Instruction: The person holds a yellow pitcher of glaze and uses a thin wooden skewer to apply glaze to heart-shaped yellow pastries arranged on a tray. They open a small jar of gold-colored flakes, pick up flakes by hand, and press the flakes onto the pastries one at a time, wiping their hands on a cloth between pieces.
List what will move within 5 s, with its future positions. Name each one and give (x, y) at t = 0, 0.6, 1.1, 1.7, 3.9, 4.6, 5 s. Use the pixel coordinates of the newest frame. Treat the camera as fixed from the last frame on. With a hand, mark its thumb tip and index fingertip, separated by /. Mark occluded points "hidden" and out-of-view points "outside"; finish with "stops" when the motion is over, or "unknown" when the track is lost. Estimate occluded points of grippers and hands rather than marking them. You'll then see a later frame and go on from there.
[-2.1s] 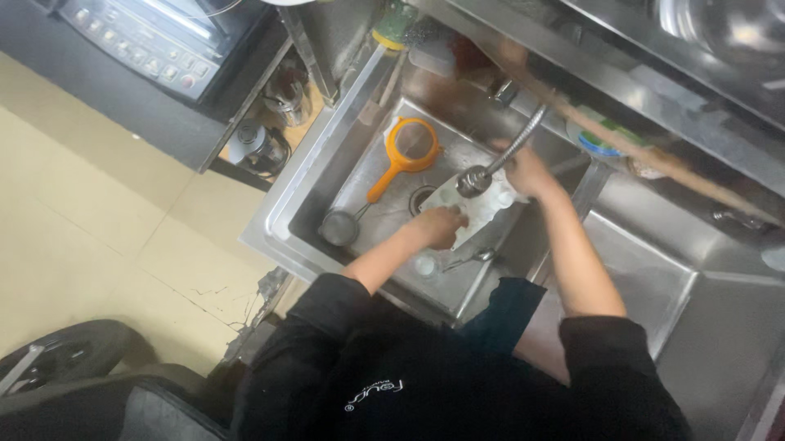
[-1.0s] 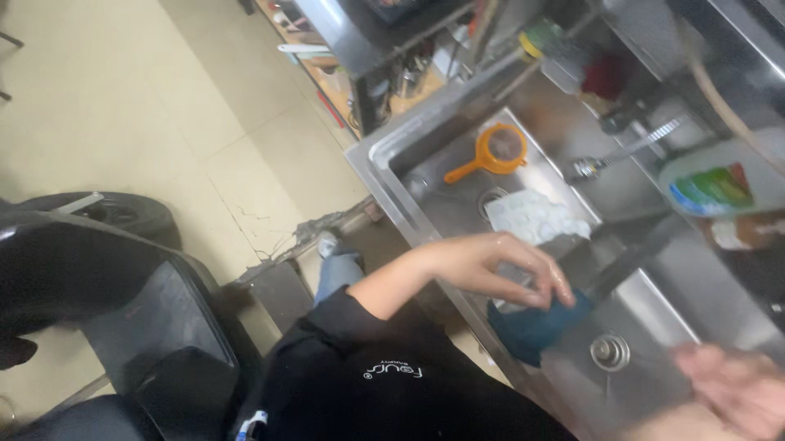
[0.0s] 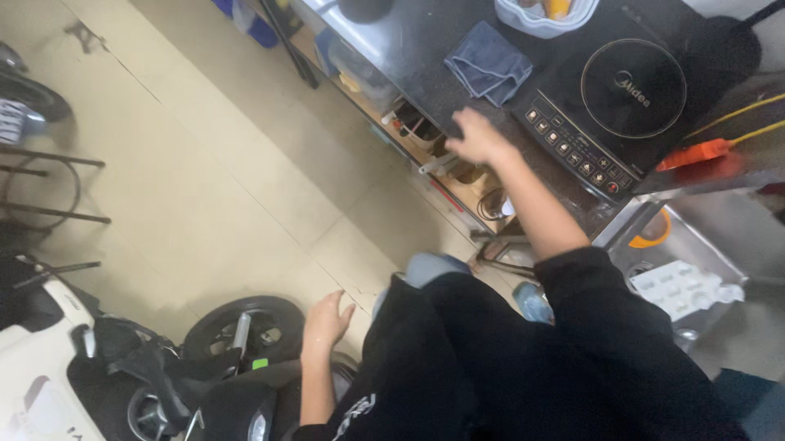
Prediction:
blue-gray cloth: (488, 64) (420, 55) (412, 13) outside hidden hidden hidden
left hand: (353, 308)/(342, 292) (378, 92)/(378, 81) (362, 32)/(375, 11) outside unknown
right hand: (441, 143)/(448, 108) (427, 56)/(434, 36) (415, 37)/(432, 10) outside outside outside outside

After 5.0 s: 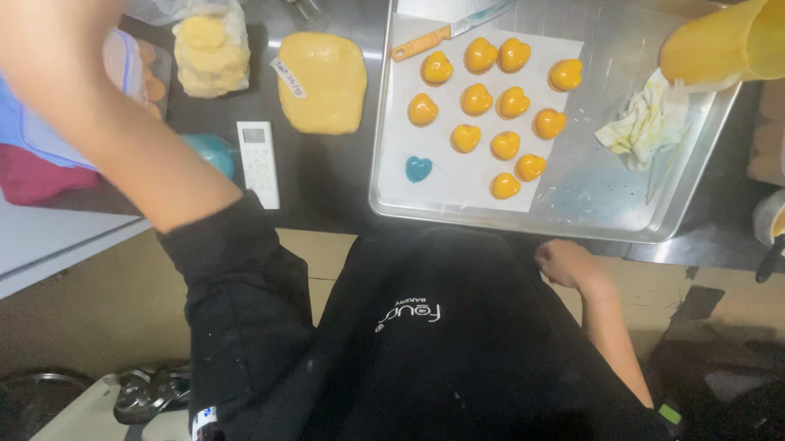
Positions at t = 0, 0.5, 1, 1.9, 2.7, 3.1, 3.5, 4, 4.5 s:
small glass jar of gold flakes: hidden (478, 299) (494, 285) (409, 277) (436, 259) (439, 261) (434, 279) (420, 263) (424, 273)
white jar lid: hidden (452, 296) (467, 283) (388, 274) (341, 182) stops
right hand: (533, 259)/(538, 261) (455, 299)/(440, 266) (469, 275)/(471, 253) (413, 274)/(412, 249) (427, 263)/(436, 236) (426, 266)/(442, 236) (453, 285)/(469, 255) (487, 247)/(490, 243) (464, 242)/(468, 235)

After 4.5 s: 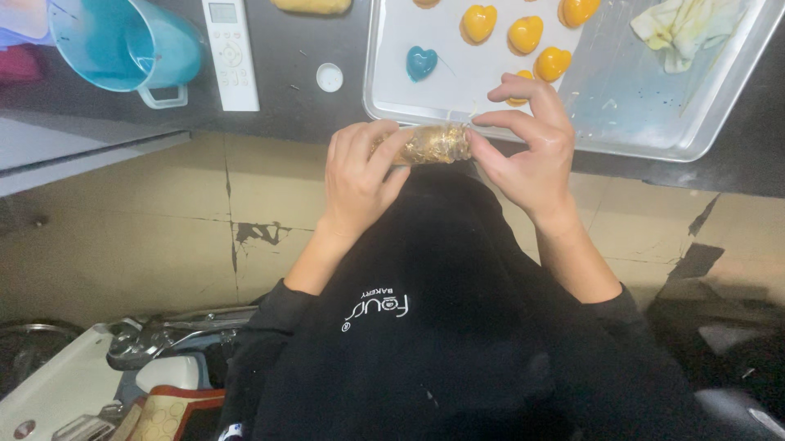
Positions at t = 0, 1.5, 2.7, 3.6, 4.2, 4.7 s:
small glass jar of gold flakes: (428, 145) (269, 44) stops
pinch of gold flakes: hidden (483, 85) (466, 151) (466, 154) (473, 147) (473, 148)
left hand: (403, 167)/(407, 131) (296, 72)/(243, 53) (454, 160)/(449, 149) (453, 165)/(446, 155) (462, 154)/(464, 142) (463, 155)/(466, 144)
right hand: (474, 134)/(480, 121) (491, 87)/(493, 84) (484, 157)/(482, 140) (479, 157)/(479, 148) (489, 143)/(488, 136) (484, 149)/(483, 142)

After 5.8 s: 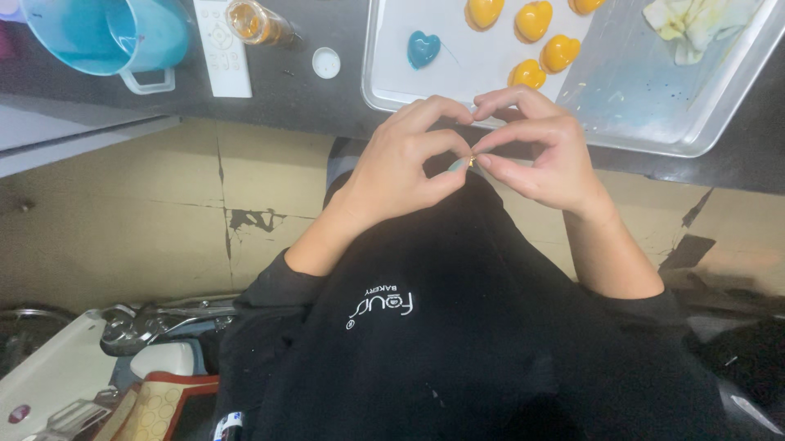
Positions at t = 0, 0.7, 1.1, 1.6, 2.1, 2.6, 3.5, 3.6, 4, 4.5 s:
pinch of gold flakes: (472, 160) (471, 162) (471, 161) (471, 158) (471, 154) (443, 141) (392, 109) (392, 109) (392, 109) (384, 102)
left hand: (461, 170)/(460, 158) (459, 171)/(460, 159) (460, 168)/(461, 158) (461, 165)/(461, 157) (461, 162)/(461, 153) (430, 150)/(432, 139) (387, 112)/(386, 108) (387, 112)/(385, 107) (385, 114)/(383, 109) (380, 108)/(380, 100)
right hand: (481, 162)/(479, 148) (481, 162)/(481, 153) (481, 158)/(483, 151) (480, 160)/(479, 151) (482, 152)/(481, 149) (543, 127)/(535, 126) (558, 103)/(574, 72) (553, 103)/(572, 69) (555, 97)/(588, 64) (593, 55)/(615, 16)

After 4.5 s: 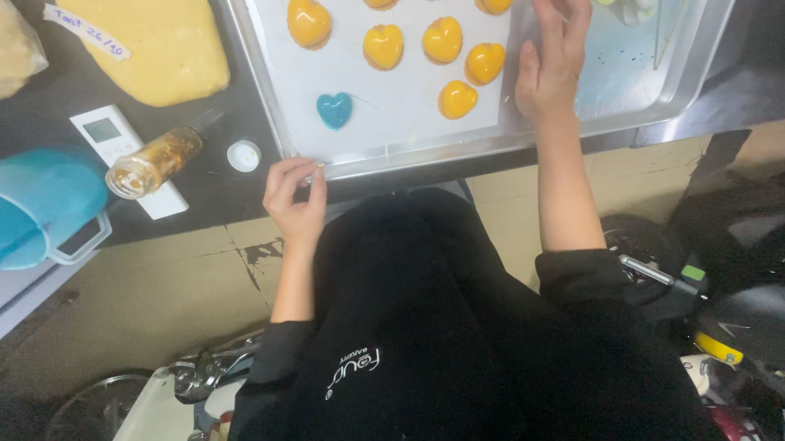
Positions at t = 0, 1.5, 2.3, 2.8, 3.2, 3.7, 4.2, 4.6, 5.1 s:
pinch of gold flakes: (320, 164) (319, 164) (318, 164) (363, 176) (427, 216) (437, 224) (433, 219) stops
left hand: (318, 171)/(314, 164) (319, 171)/(313, 165) (317, 171)/(312, 165) (355, 183)/(359, 174) (418, 225)/(418, 209) (428, 239)/(426, 220) (424, 235)/(421, 215) (417, 227)/(410, 214) (415, 236)/(412, 226)
right hand: (527, 44)/outside (532, 30)/outside (536, 22)/outside (529, 46)/(524, 26) (451, 205)/(438, 192) (451, 215)/(441, 208) (443, 205)/(440, 201) (446, 208)/(441, 198) (442, 214)/(433, 206)

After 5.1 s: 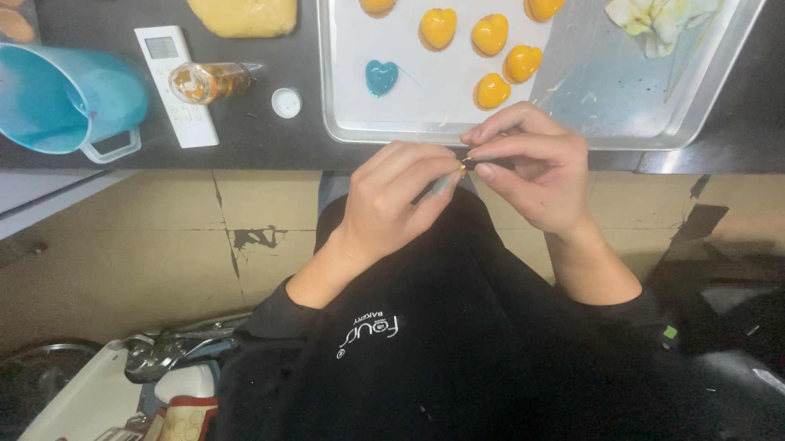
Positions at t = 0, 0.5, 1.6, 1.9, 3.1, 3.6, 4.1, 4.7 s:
pinch of gold flakes: (465, 164) (411, 161) (394, 153) (394, 154) (474, 159) (478, 170) (475, 167) (446, 160)
left hand: (450, 180)/(453, 164) (404, 166)/(403, 155) (389, 156)/(389, 147) (388, 157)/(388, 148) (460, 170)/(464, 151) (465, 180)/(467, 165) (463, 181)/(463, 166) (438, 166)/(438, 158)
right hand: (476, 166)/(472, 154) (615, 29)/(605, 9) outside outside (488, 162)/(479, 143) (491, 172)/(486, 161) (485, 170)/(482, 161) (537, 126)/(529, 123)

